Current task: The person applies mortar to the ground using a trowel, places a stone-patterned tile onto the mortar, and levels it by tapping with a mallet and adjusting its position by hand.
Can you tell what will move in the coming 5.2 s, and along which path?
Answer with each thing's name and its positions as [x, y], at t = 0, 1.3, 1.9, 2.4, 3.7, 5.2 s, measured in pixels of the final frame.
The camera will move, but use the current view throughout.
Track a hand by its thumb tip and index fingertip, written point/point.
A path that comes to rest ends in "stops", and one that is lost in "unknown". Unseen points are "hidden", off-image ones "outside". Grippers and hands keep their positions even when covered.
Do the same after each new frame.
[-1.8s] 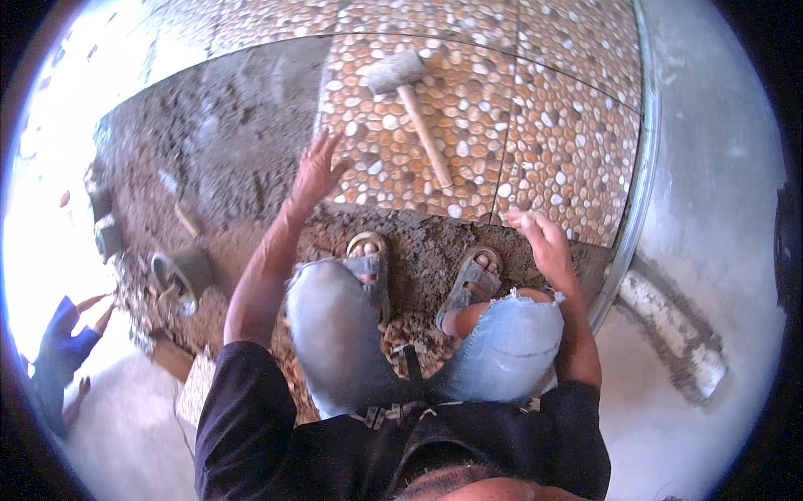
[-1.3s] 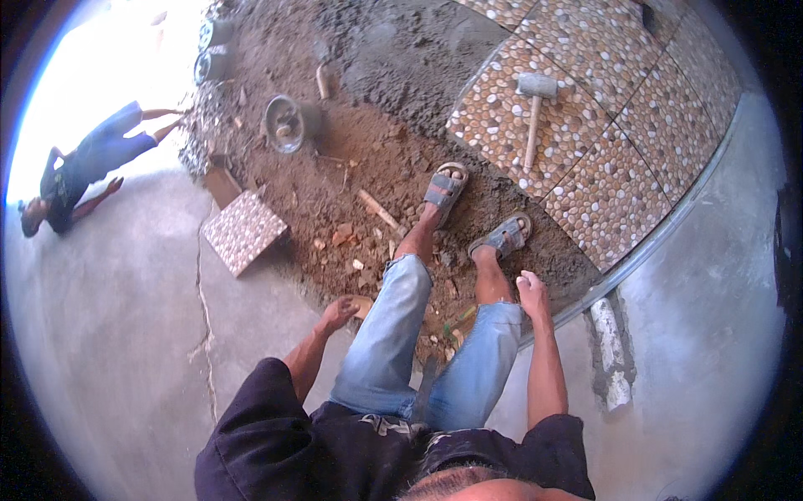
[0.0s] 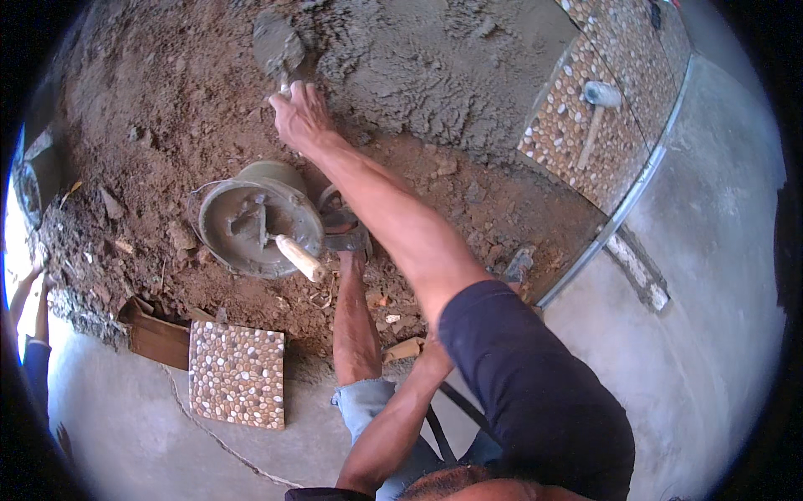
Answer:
pointed trowel with pale handle: [282, 65] [517, 183] [516, 169] [531, 179] [562, 196] [563, 221]
left hand: [477, 338]/[475, 312] [469, 329]/[458, 311] stops
right hand: [278, 115]/[274, 94] [511, 209]/[513, 195] [516, 187]/[516, 183] [527, 202]/[527, 200] [563, 214]/[563, 208] [545, 224]/[543, 225]

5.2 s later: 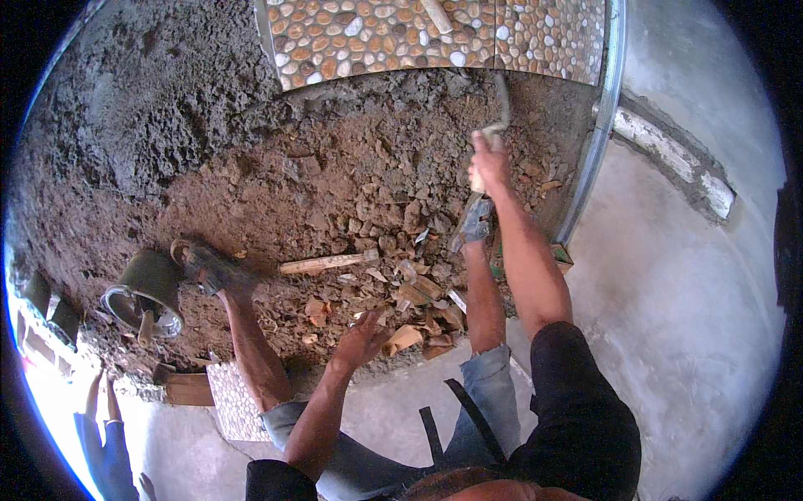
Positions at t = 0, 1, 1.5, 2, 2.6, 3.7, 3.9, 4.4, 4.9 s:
pointed trowel with pale handle: [497, 123] [458, 127] [371, 148] [432, 124] [294, 172] [291, 163] [322, 166] [339, 175] [252, 168]
left hand: [391, 334]/[382, 308] [397, 334]/[385, 307] [397, 338]/[388, 310] [400, 338]/[389, 310] [398, 345]/[393, 317] [403, 346]/[397, 318] [397, 342]/[389, 316] [399, 352]/[393, 324] [409, 358]/[408, 327]
right hand: [471, 139]/[478, 141] [450, 140]/[447, 147] [357, 178]/[371, 173] [408, 150]/[429, 135] [293, 224]/[301, 198] [287, 210]/[295, 175] [314, 220]/[320, 196] [309, 205]/[325, 197] [235, 214]/[244, 195]

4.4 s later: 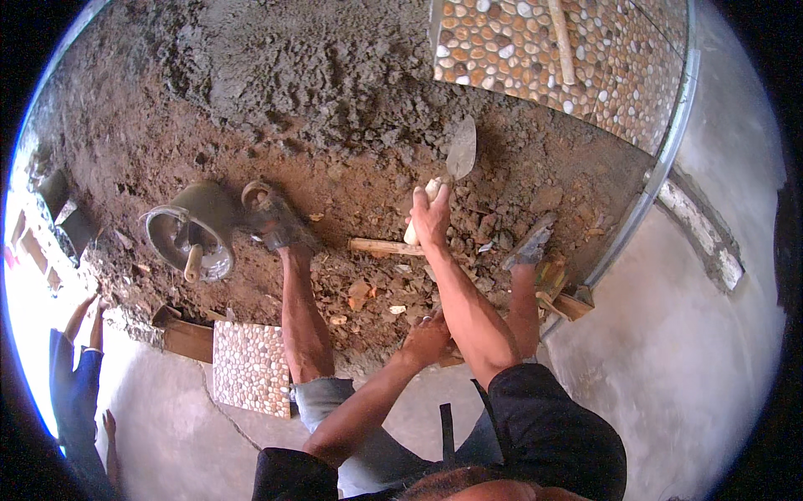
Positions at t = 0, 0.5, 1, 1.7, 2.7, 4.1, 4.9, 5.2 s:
pointed trowel with pale handle: [450, 170] [382, 134] [469, 176] [400, 152] [258, 124] [472, 205] [538, 248] [445, 256]
mortar bucket with a wooden-handled tool: [192, 232] [192, 232] [192, 232] [192, 232] [192, 232] [192, 232] [97, 265] [69, 250]
left hand: [456, 346]/[455, 319] [463, 354]/[466, 326] [474, 346]/[472, 310] [482, 372]/[489, 343] [451, 377]/[463, 346] [245, 274]/[242, 266] [94, 271]/[107, 273] [76, 259]/[85, 265]
right hand: [417, 188]/[427, 186] [348, 171]/[363, 156] [489, 220]/[488, 194] [373, 177]/[385, 175] [248, 154]/[260, 147] [458, 252]/[472, 244] [509, 291]/[534, 265] [412, 288]/[446, 274]

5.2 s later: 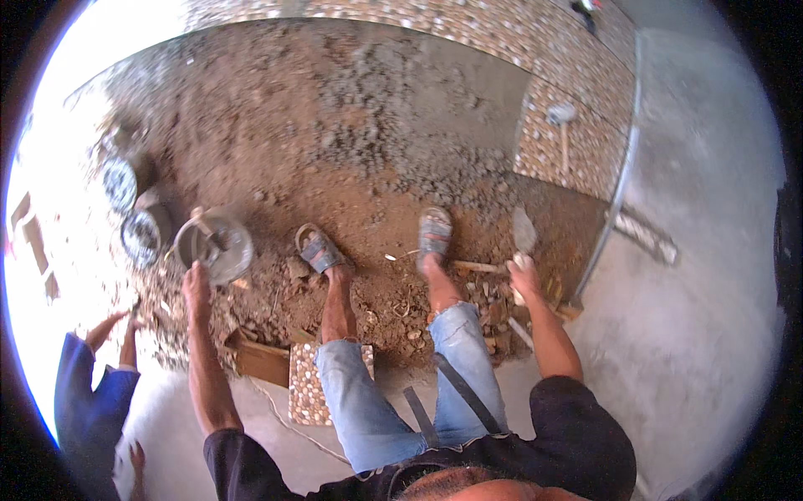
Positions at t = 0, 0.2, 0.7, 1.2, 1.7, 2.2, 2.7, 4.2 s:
pointed trowel with pale handle: [522, 248] [493, 239] [479, 220] [488, 227] [435, 185] [467, 170] [457, 195] [418, 189]
mortar bucket with a wooden-handled tool: [215, 245] [199, 252] [232, 240] stops
left hand: [196, 262]/[205, 273] [172, 271]/[181, 276] [148, 262]/[143, 262] [294, 162]/[296, 144] [333, 231]/[342, 215] [341, 231]/[351, 214] [343, 231]/[351, 212] [342, 242]/[351, 224]
right hand: [511, 264]/[520, 258] [479, 250]/[487, 247] [466, 233]/[478, 228] [474, 250]/[482, 243] [414, 207]/[426, 197] [452, 194]/[461, 184] [441, 197]/[445, 197] [394, 220]/[409, 205]

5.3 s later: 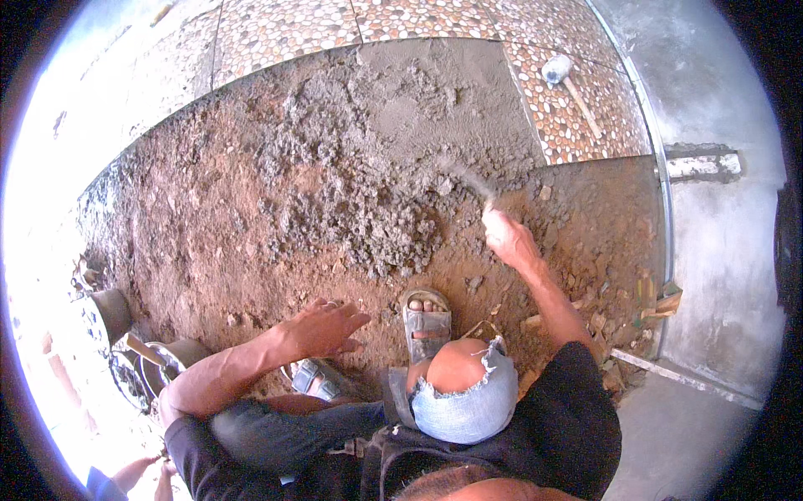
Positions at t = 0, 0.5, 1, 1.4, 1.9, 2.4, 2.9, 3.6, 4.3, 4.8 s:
pointed trowel with pale handle: [477, 189] [482, 229] [357, 229] [439, 209] [345, 193] [435, 256] [378, 201] [300, 119] [318, 210] [270, 128]
left hand: [358, 350]/[366, 320] [356, 351]/[365, 321] [367, 364]/[372, 328] [360, 366]/[366, 329] [351, 365]/[354, 324] [326, 438]/[317, 387] [322, 427]/[311, 378] [314, 452]/[292, 404] [308, 453]/[288, 394] [314, 467]/[293, 415]
right hand: [488, 232]/[488, 215] [469, 258]/[477, 249] [353, 261]/[357, 254] [423, 247]/[437, 226] [353, 240]/[356, 222] [468, 266]/[461, 254] [413, 202]/[397, 195] [336, 135]/[337, 123] [352, 206]/[336, 195] [298, 137]/[303, 127]

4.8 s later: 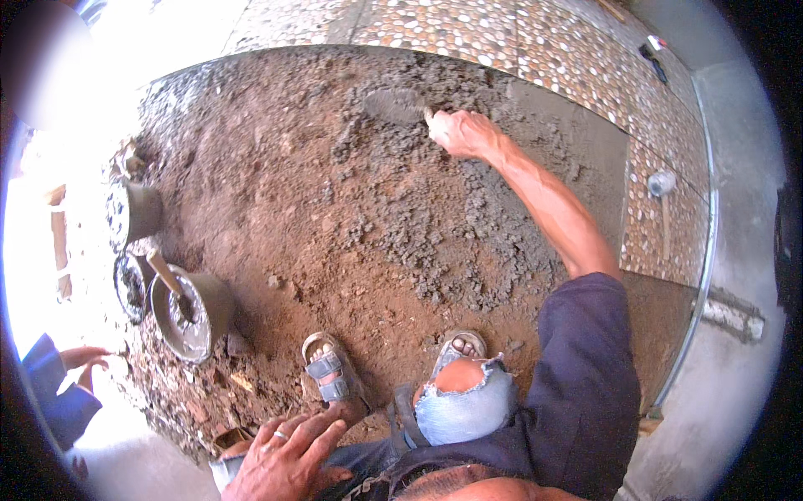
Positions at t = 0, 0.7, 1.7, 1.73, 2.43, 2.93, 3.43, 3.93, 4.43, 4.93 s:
pointed trowel with pale handle: [412, 111] [472, 119] [506, 116] [515, 120] [476, 281] [488, 250] [479, 190] [497, 196] [477, 208] [458, 203]
left hand: [344, 477]/[347, 425] [335, 465]/[345, 416] [343, 333]/[357, 296] [345, 327]/[358, 289] [375, 240]/[366, 223] [367, 233]/[357, 217] [341, 229]/[324, 221] [347, 230]/[330, 220] [357, 229]/[339, 221] [348, 227]/[330, 220]
right hand: [437, 137]/[443, 128] [492, 142]/[496, 136] [508, 121]/[511, 131] [513, 130]/[516, 141] [473, 323]/[489, 317] [473, 281]/[487, 278] [468, 210]/[473, 217] [483, 219]/[491, 220] [474, 226]/[478, 229] [455, 223]/[461, 225]

